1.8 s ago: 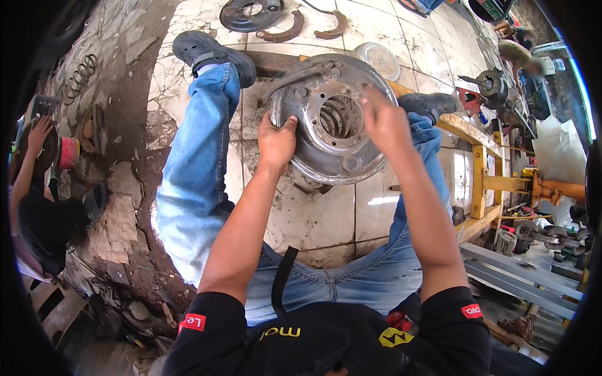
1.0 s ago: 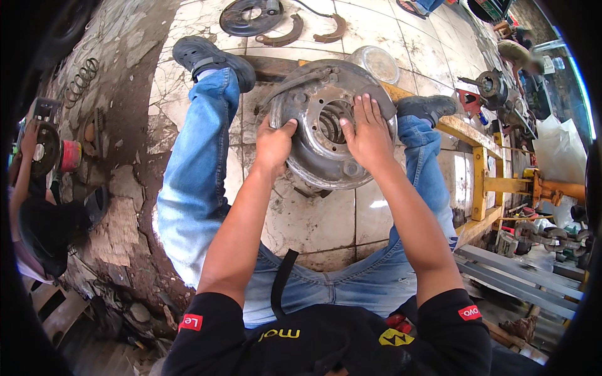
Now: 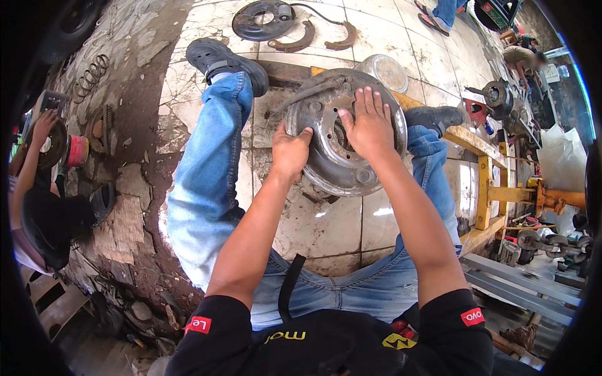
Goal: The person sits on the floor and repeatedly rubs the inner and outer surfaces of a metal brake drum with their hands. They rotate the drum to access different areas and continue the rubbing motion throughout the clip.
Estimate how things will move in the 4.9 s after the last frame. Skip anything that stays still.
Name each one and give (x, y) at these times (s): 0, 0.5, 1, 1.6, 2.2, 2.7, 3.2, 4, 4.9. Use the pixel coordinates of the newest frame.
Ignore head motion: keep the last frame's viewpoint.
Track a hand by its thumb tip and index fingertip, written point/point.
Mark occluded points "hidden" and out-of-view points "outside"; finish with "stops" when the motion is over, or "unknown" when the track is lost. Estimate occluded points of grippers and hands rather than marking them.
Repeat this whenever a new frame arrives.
dark piece of sandpaper: (367, 97) (369, 96) (367, 95) (354, 110) (367, 96) (366, 101) (365, 101) (357, 100) (360, 103)
right hand: (342, 110)/(361, 90) (346, 108)/(365, 87) (343, 113)/(357, 88) (338, 123)/(350, 95) (340, 113)/(358, 87) (345, 113)/(365, 89) (351, 109)/(366, 88) (337, 111)/(357, 89) (345, 124)/(360, 92)

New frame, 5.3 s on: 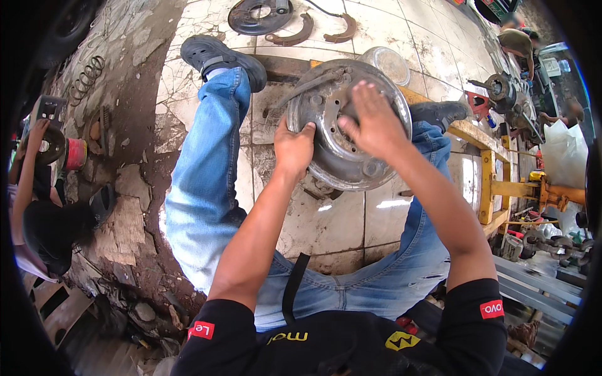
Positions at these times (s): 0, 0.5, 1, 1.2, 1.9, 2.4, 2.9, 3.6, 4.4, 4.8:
dark piece of sandpaper: (358, 102) (353, 99) (369, 112) (372, 98) (367, 100) (366, 93) (366, 100) (359, 100) (361, 98) (370, 93)
left hand: (312, 120)/(302, 109) (310, 119)/(301, 110) (307, 120)/(302, 111) (308, 120)/(302, 111) (311, 122)/(304, 113) (310, 124)/(304, 115) (309, 125)/(302, 116) (301, 116)/(294, 107) (319, 105)/(295, 106) (319, 109)/(294, 105)
right hand: (340, 120)/(358, 85) (335, 115)/(356, 84) (355, 128)/(374, 103) (355, 109)/(375, 87) (349, 111)/(375, 85) (348, 102)/(374, 79) (346, 110)/(373, 86) (347, 107)/(369, 85) (353, 112)/(374, 88) (358, 104)/(379, 84)

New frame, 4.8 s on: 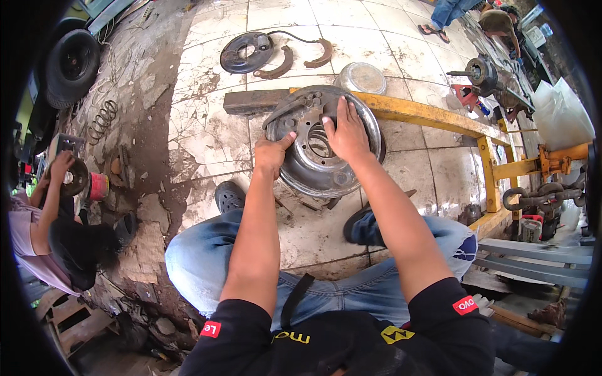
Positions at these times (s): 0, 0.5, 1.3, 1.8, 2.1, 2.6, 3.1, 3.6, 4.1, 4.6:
dark piece of sandpaper: (336, 109) (334, 109) (331, 110) (330, 117) (329, 121) (332, 105) (329, 121) (332, 107) (328, 117) (329, 124)

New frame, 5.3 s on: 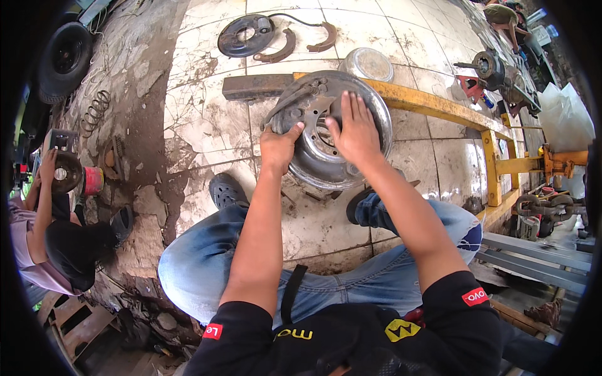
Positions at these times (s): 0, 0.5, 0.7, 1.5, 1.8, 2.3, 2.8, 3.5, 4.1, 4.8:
dark piece of sandpaper: (341, 107) (340, 100) (348, 99) (349, 121) (350, 124) (353, 107) (351, 120) (351, 111) (345, 106) (347, 112)
left hand: (300, 123)/(287, 123) (300, 120)/(289, 123) (303, 123)/(290, 125) (303, 120)/(288, 122) (304, 120)/(286, 122) (307, 121)/(293, 120) (304, 121)/(289, 121) (302, 120)/(285, 120) (311, 129)/(279, 108) (306, 118)/(287, 122)
right hand: (331, 114)/(349, 89) (326, 110)/(347, 87) (331, 107)/(352, 85) (338, 135)/(353, 109) (339, 135)/(352, 111) (339, 115)/(360, 97) (345, 129)/(361, 112) (342, 121)/(357, 101) (340, 120)/(352, 96) (344, 124)/(355, 97)

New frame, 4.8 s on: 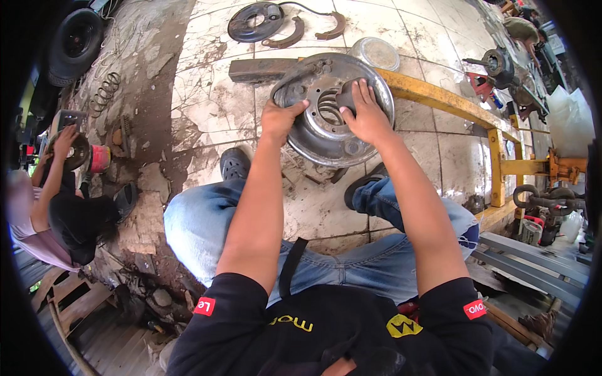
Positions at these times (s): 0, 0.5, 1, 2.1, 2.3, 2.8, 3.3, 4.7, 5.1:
dark piece of sandpaper: (348, 96) (354, 95) (384, 93) (376, 82) (377, 69) (376, 78) (376, 73) (359, 83) (365, 86)
left hand: (307, 100)/(289, 104) (309, 98)/(305, 105) (310, 97)/(305, 104) (311, 99)/(307, 106) (311, 99)/(306, 105) (312, 98)/(302, 103) (312, 100)/(303, 104) (314, 101)/(303, 107) (314, 103)/(307, 105)
right hand: (344, 107)/(356, 83) (343, 105)/(359, 83) (397, 82)/(390, 87) (378, 86)/(388, 70) (364, 83)/(370, 68) (346, 94)/(362, 76) (341, 87)/(361, 72) (331, 91)/(358, 74) (335, 93)/(363, 74)

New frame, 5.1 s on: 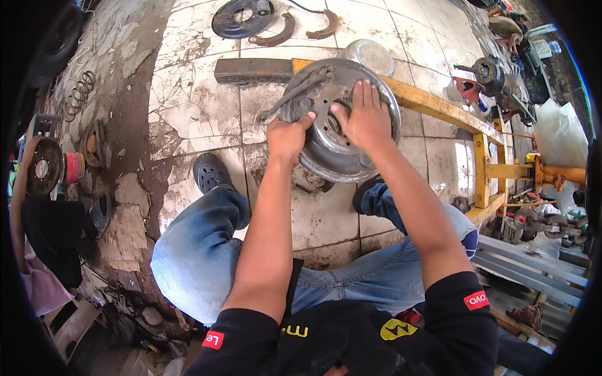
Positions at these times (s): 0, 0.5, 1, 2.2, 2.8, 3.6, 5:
dark piece of sandpaper: (366, 95) (362, 99) (367, 102) (371, 106) (371, 99) (370, 83) (361, 96)
right hand: (334, 102)/(363, 81) (332, 102)/(357, 84) (330, 104)/(358, 85) (328, 109)/(357, 89) (331, 104)/(356, 83) (340, 90)/(361, 73) (334, 108)/(348, 86)

